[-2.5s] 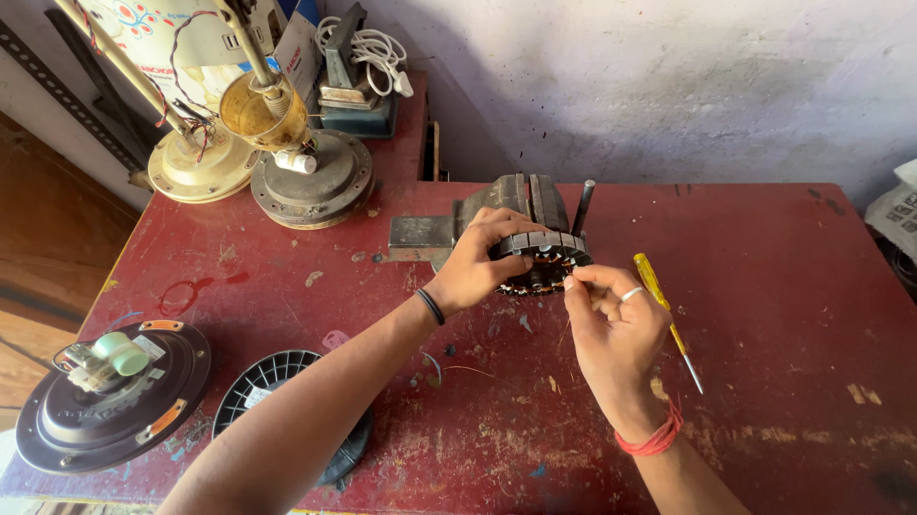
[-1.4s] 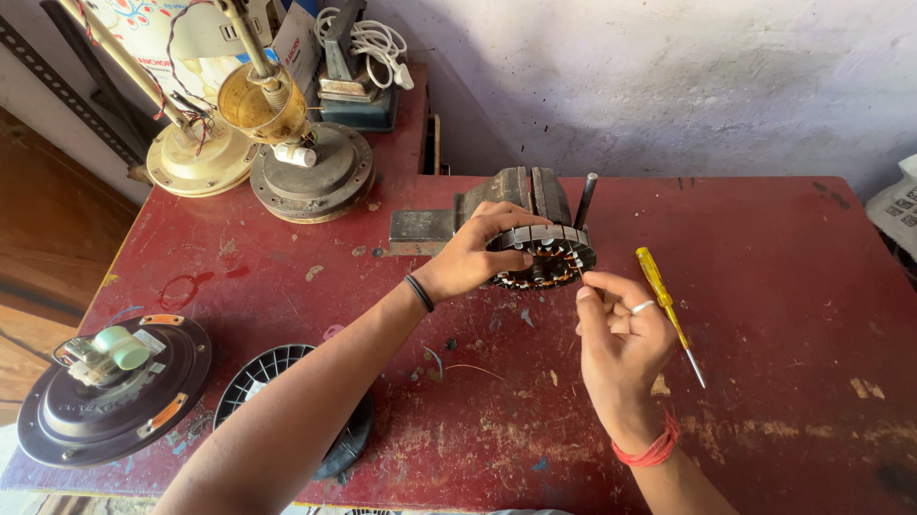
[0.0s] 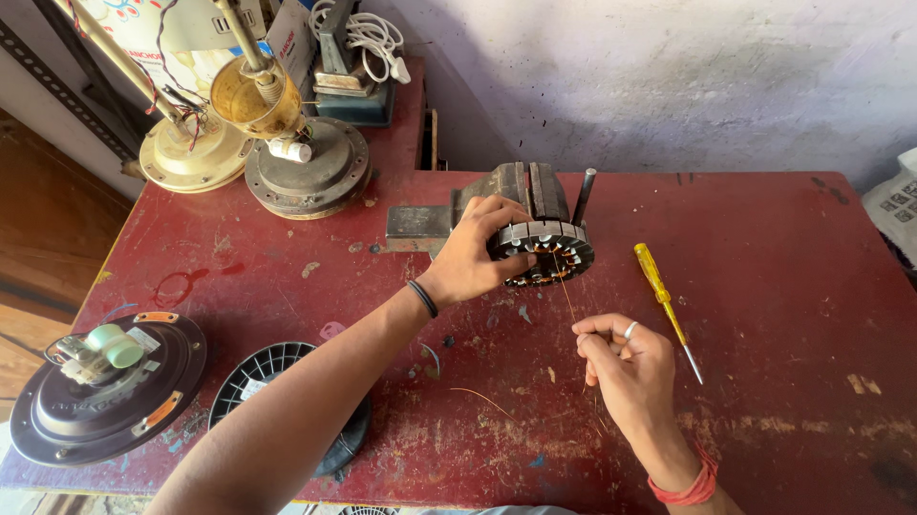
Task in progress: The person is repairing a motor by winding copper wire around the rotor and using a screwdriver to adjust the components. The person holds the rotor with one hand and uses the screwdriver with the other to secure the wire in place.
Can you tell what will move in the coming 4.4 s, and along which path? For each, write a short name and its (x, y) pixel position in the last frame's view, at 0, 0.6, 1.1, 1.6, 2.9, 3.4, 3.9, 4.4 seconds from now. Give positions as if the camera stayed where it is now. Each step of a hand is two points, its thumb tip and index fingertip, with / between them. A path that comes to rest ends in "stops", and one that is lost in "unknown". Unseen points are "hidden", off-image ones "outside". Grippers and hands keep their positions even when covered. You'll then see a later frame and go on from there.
yellow screwdriver: (666, 303) (666, 303) (666, 303) (666, 303) (651, 371) (570, 363) (587, 360) (588, 358)
thin copper wire: (572, 315) (559, 332) (535, 360) hidden hidden hidden hidden hidden
right hand: (583, 339)/(575, 331) (570, 372)/(563, 364) (537, 430)/(529, 420) (674, 341)/(702, 312) (574, 287)/(575, 273) (544, 279)/(550, 266) (554, 274)/(559, 257) (551, 270)/(557, 252)

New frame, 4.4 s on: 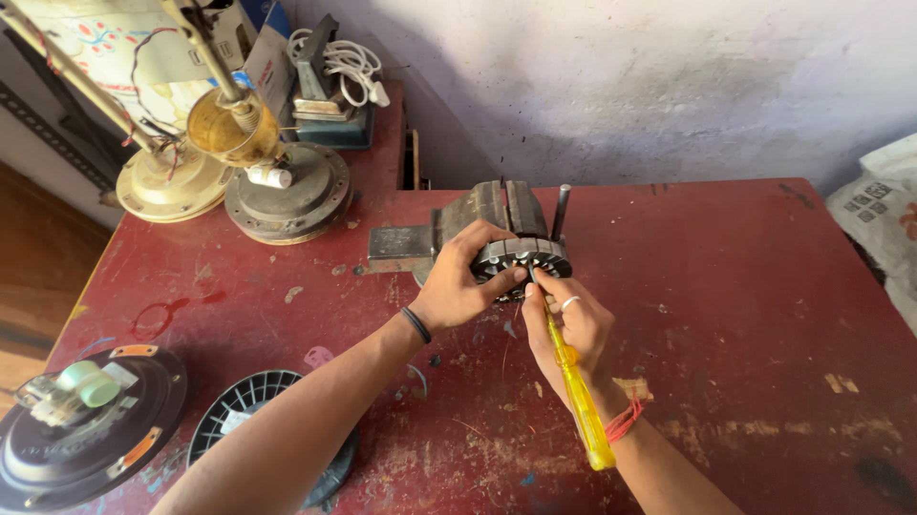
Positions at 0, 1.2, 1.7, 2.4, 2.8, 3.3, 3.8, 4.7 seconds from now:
yellow screwdriver: (570, 372) (571, 364) (583, 398) (536, 364) (548, 397) (528, 370) (638, 345) (588, 197)
left hand: (522, 272)/(516, 244) (521, 273)/(515, 243) (512, 277)/(505, 243) (501, 279)/(496, 253) (505, 280)/(496, 257) (502, 277)/(505, 240) (515, 282)/(507, 246) (514, 277)/(506, 237)
right hand: (531, 285)/(536, 268) (530, 280)/(534, 266) (529, 306)/(532, 290) (507, 286)/(510, 271) (508, 309)/(512, 294) (498, 292)/(498, 278) (545, 302)/(540, 280) (520, 249)/(537, 252)

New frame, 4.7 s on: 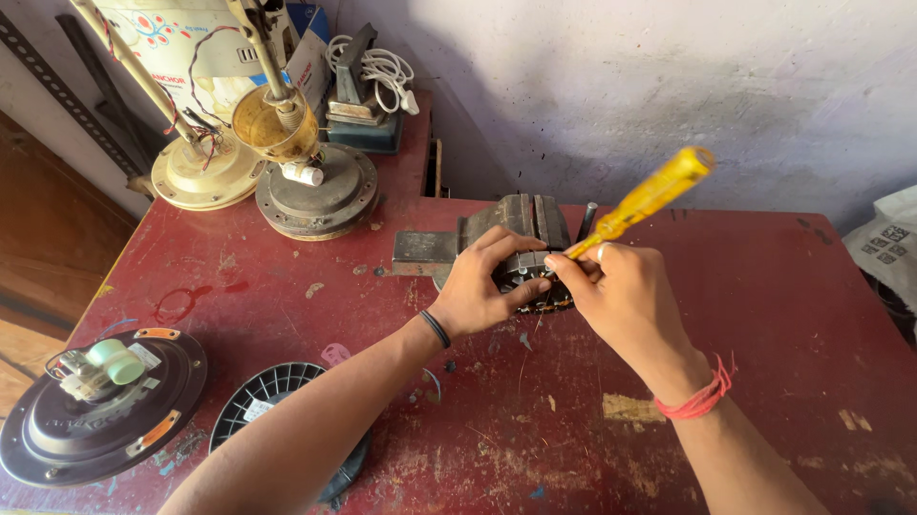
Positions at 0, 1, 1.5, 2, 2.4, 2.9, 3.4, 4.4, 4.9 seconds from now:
yellow screwdriver: (625, 215) (613, 204) (616, 122) (593, 124) (590, 127) (582, 143) (591, 138) (714, 270) (651, 220)
left hand: (545, 288)/(540, 248) (543, 285)/(536, 254) (547, 287)/(536, 254) (547, 286)/(539, 254) (547, 287)/(538, 256) (546, 287)/(547, 271) (542, 292)/(549, 280) (544, 288)/(537, 233) (543, 286)/(535, 226)
right hand: (555, 261)/(570, 265) (553, 260)/(553, 257) (564, 217)/(569, 230) (557, 216)/(567, 222) (552, 223)/(566, 234) (551, 237)/(561, 237) (548, 232)/(562, 237) (576, 256)/(580, 262) (560, 259)/(564, 260)

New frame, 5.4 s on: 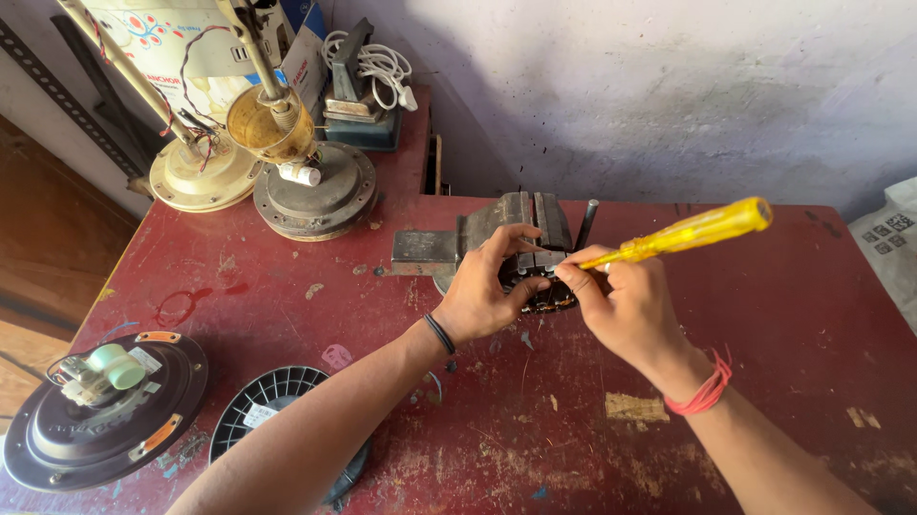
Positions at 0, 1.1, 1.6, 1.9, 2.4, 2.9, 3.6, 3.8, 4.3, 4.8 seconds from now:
yellow screwdriver: (652, 245) (674, 357) (660, 383) (687, 393) stops
thin copper wire: hidden hidden hidden hidden (544, 329) (546, 307) (573, 294) (563, 262) (555, 245) (583, 285)
left hand: (545, 285)/(534, 233) (514, 287)/(530, 250) (503, 291)/(526, 252) (505, 292)/(531, 255) (524, 323)/(567, 301) (517, 310)/(564, 294) (547, 304)/(545, 290) (544, 299)/(538, 283) (534, 291)/(542, 253) (520, 292)/(544, 247)
right hand: (562, 267)/(565, 268) (640, 380)/(658, 413) (625, 406)/(656, 433) (604, 346)/(620, 361) (546, 331)/(545, 334) (546, 310)/(547, 313) (577, 298)/(572, 292) (566, 266)/(563, 260) (558, 250)/(560, 240) (587, 291)/(591, 281)

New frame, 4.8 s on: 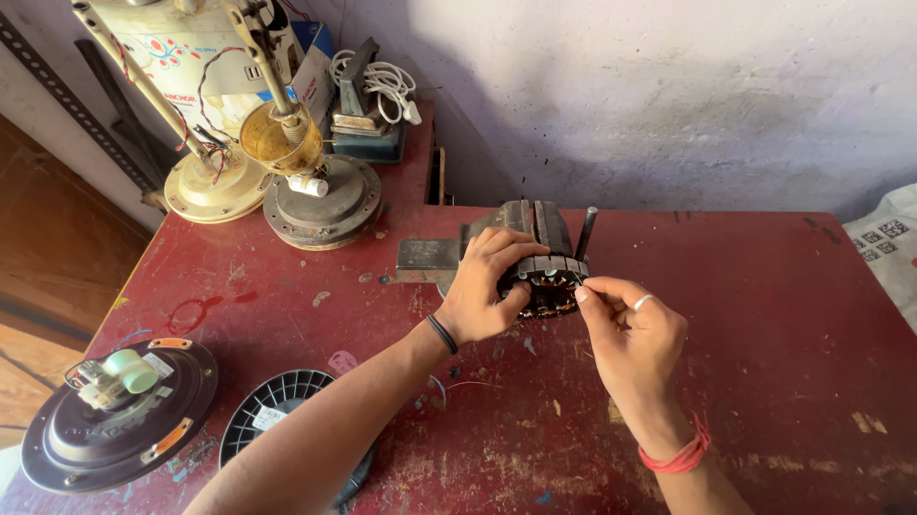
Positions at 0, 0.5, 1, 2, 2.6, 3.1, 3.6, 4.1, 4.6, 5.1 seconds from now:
thin copper wire: (579, 286) (585, 291) (559, 319) (541, 371) (544, 332) (546, 295) (543, 364) (556, 375) (543, 372) (572, 284)
left hand: (518, 295)/(541, 251) (524, 292)/(550, 251) (526, 290)/(541, 255) (540, 292)/(545, 242) (532, 291)/(540, 244) (515, 300)/(547, 248) (513, 312)/(552, 290) (510, 321)/(562, 282) (519, 323)/(553, 308) (546, 314)/(543, 289)
right hand: (584, 293)/(587, 284) (591, 296)/(594, 288) (564, 332)/(567, 311) (542, 439)/(535, 433) (576, 364)/(578, 346) (554, 296)/(552, 293) (537, 438)/(533, 445) (562, 385)/(564, 363) (539, 361)/(536, 358) (574, 290)/(572, 280)

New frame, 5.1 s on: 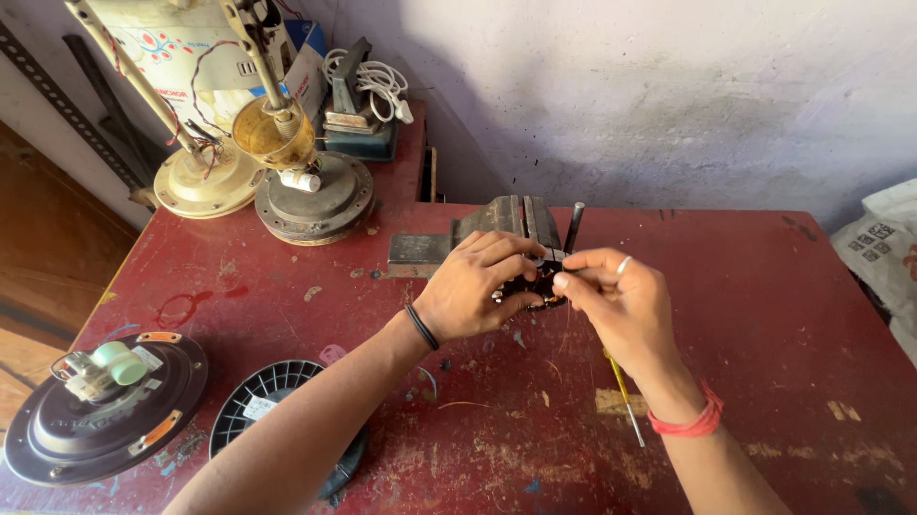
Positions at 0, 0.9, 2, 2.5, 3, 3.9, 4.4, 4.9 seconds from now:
yellow screwdriver: (618, 372) (618, 372) (618, 372) (618, 372) (618, 372) (618, 372) (620, 347) (648, 296)
thin copper wire: (562, 275) (544, 252) (563, 256) (547, 293) (540, 359) (525, 311) (522, 318) (519, 325)
left hand: (536, 304)/(533, 279) (527, 284)/(528, 240) (526, 274)/(531, 247) (524, 278)/(526, 249) (528, 284)/(531, 242) (532, 275)/(533, 227) (526, 276)/(526, 230) (506, 282)/(527, 231)
right hand: (564, 281)/(562, 271) (550, 257)/(552, 246) (570, 260)/(573, 253) (554, 299)/(556, 285) (546, 436)/(538, 431) (520, 318)/(520, 323) (617, 388)/(636, 381) (623, 353)/(621, 346)

